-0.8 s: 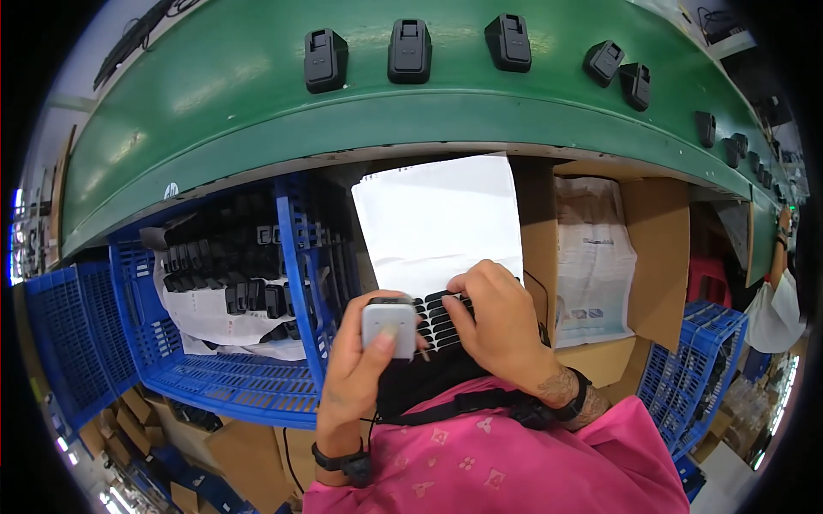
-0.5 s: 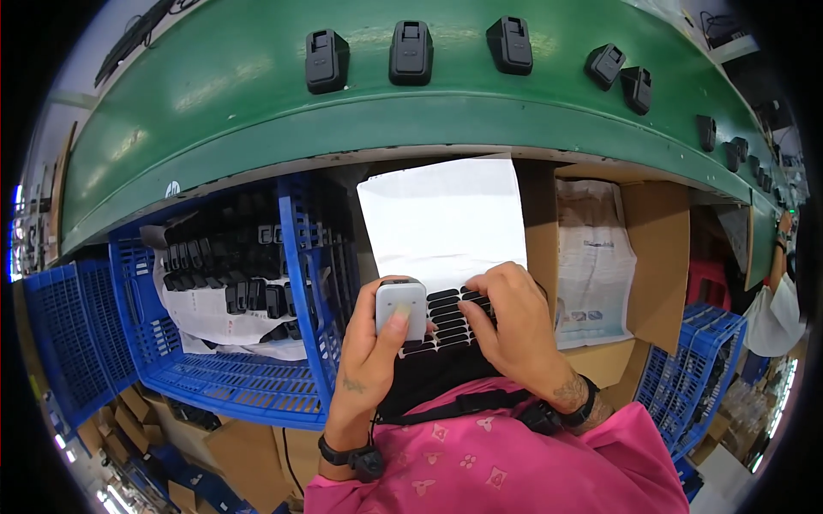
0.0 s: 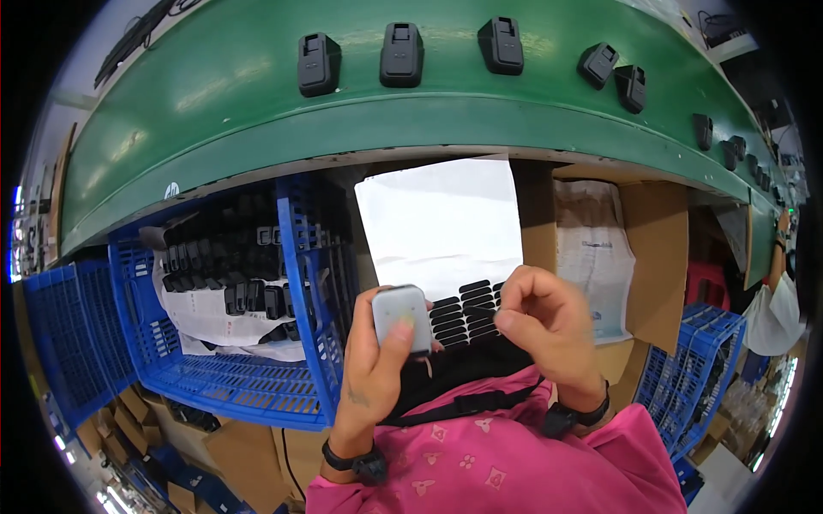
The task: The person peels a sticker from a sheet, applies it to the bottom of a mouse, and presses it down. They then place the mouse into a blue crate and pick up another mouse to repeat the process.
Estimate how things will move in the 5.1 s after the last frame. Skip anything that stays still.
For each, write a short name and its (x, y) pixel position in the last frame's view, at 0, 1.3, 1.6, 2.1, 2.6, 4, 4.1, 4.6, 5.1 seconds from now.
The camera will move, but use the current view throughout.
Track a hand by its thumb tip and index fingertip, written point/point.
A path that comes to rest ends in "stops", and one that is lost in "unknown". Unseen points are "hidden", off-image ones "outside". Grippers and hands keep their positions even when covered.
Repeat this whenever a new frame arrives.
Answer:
black mouse with grey underside: (401, 320) (468, 350) (467, 347) (465, 346) (444, 334) hidden hidden hidden hidden
black mouse with grey underside: (319, 64) (319, 64) (319, 64) (319, 64) (319, 64) (319, 64) (319, 64) (398, 165) (455, 253)
black oblong sticker: (482, 306) (478, 337) (475, 334) (471, 332) (449, 310) hidden hidden hidden hidden
left hand: (407, 320)/(407, 294) (485, 357)/(467, 313) (484, 355)/(466, 311) (480, 354)/(461, 312) (449, 330)/(443, 303) (197, 213)/(194, 213) (240, 127)/(213, 120) (403, 192)/(381, 139) (470, 266)/(451, 227)
right hand: (498, 316)/(507, 313) (507, 336)/(513, 330) (506, 335)/(511, 326) (499, 333)/(510, 322) (502, 297)/(513, 289) (565, 269)/(567, 271) (550, 274)/(550, 267) (475, 295)/(514, 288) (483, 283)/(507, 281)

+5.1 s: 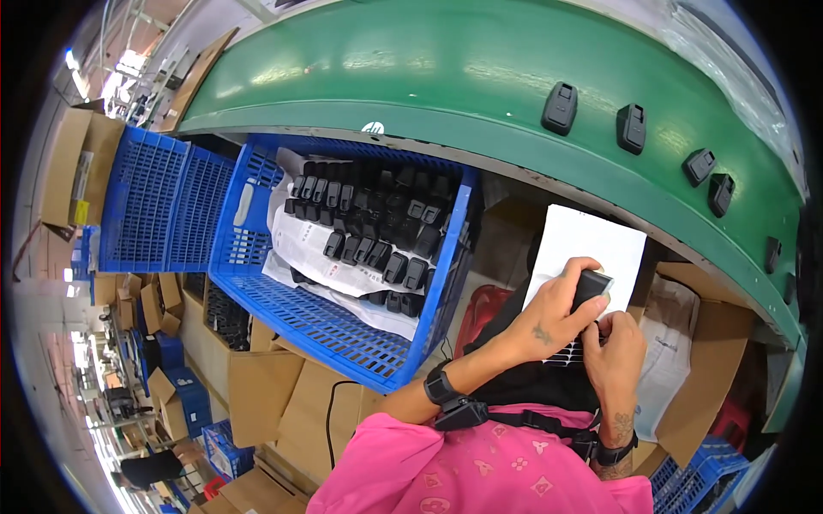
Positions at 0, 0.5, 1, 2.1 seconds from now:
black mouse with grey underside: (590, 289) (589, 289) (563, 331) (570, 344)
left hand: (603, 301)/(597, 268) (601, 299)/(596, 269) (573, 323)/(578, 304) (578, 348)/(588, 306)
right hand: (592, 325)/(609, 331) (603, 333)/(612, 336) (597, 335)/(602, 335) (651, 343)/(647, 344)

